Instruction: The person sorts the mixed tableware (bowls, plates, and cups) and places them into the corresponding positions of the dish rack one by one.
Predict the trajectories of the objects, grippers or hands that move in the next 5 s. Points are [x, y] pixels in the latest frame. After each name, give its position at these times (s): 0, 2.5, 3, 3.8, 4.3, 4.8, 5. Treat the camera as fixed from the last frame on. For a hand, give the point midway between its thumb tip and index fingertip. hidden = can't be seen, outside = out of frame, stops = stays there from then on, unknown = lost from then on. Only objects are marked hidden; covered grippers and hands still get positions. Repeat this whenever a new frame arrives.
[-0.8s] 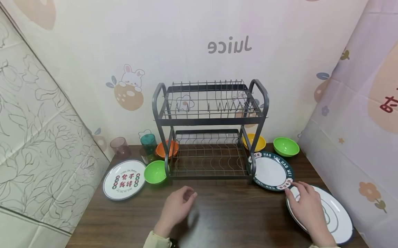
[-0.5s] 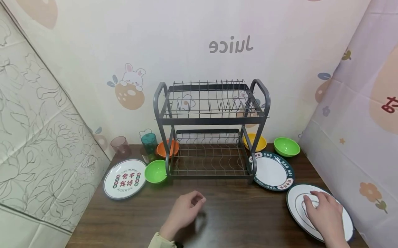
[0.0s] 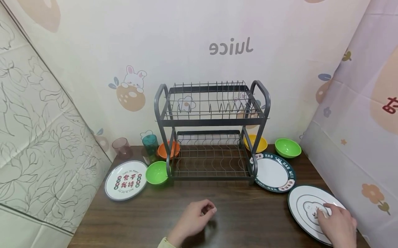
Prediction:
white plate with black flower emblem: [320, 215] hidden hidden [251, 213] [236, 211] [229, 210] [225, 209]
left hand: [223, 212] [183, 200] [200, 204] [218, 204] [218, 202] [214, 199] [211, 196]

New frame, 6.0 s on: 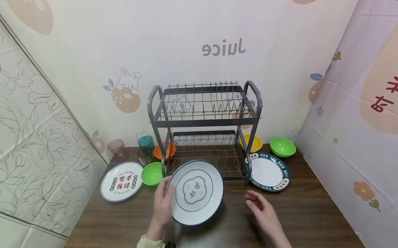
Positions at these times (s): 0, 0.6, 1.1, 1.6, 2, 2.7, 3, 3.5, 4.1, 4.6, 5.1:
white plate with black flower emblem: [195, 189] [171, 158] [152, 137] [137, 112] [137, 102] [141, 95] [143, 92] [145, 88] [152, 86] [161, 87] [162, 87]
left hand: [180, 181] [151, 157] [132, 142] [117, 120] [118, 109] [123, 102] [127, 99] [131, 92] [143, 84] [155, 84] [157, 85]
right hand: [254, 196] [267, 200] [272, 201] [276, 205] [271, 207] [255, 213] [258, 213] [282, 202] [303, 202] [292, 203] [275, 206]

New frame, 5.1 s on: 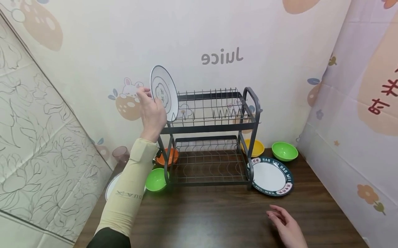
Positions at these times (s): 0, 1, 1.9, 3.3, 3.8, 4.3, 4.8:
left hand: [158, 93] [162, 99] [164, 104] [165, 168] [166, 191] [171, 207] [193, 216]
right hand: [277, 210] [265, 219] [260, 222] [292, 205] [301, 198] [301, 193] [299, 190]

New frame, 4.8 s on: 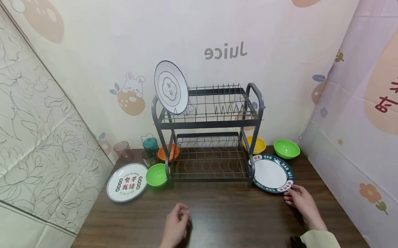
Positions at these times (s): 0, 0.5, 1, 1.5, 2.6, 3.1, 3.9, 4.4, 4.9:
white plate with teal lettered rim: [271, 174] [271, 173] [275, 178] [280, 188] [244, 210] [224, 212] [201, 190] [173, 148] [161, 95]
left hand: [194, 212] [207, 215] [210, 212] [193, 204] [207, 202] [209, 200] [186, 178] [154, 144] [141, 92]
right hand: [301, 188] [301, 185] [305, 190] [315, 203] [276, 216] [253, 214] [253, 204] [259, 206] [260, 205]

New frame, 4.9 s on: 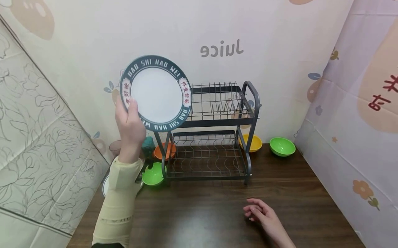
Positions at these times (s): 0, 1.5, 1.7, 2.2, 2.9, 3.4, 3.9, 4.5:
white plate with teal lettered rim: [156, 94] [170, 84] [170, 84] [166, 80] [170, 84] stops
left hand: [135, 91] [162, 72] [162, 73] [160, 71] [166, 76] [165, 80] [165, 72] [146, 120]
right hand: [256, 203] [258, 204] [259, 205] [259, 205] [261, 207] [261, 207] [263, 207] [285, 200]

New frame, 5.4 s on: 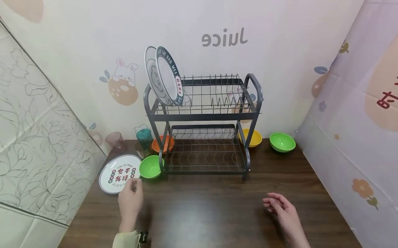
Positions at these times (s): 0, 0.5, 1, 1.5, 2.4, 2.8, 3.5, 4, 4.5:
white plate with red Chinese characters: [121, 174] [121, 174] [126, 174] [125, 174] [113, 177] [123, 174] [166, 195] [198, 206] [213, 214]
left hand: [143, 182] [113, 192] [113, 194] [114, 194] [106, 195] [106, 192] [139, 199] [175, 204] [194, 209]
right hand: [275, 197] [253, 205] [245, 211] [244, 211] [277, 202] [277, 201] [263, 205] [252, 205] [247, 203]

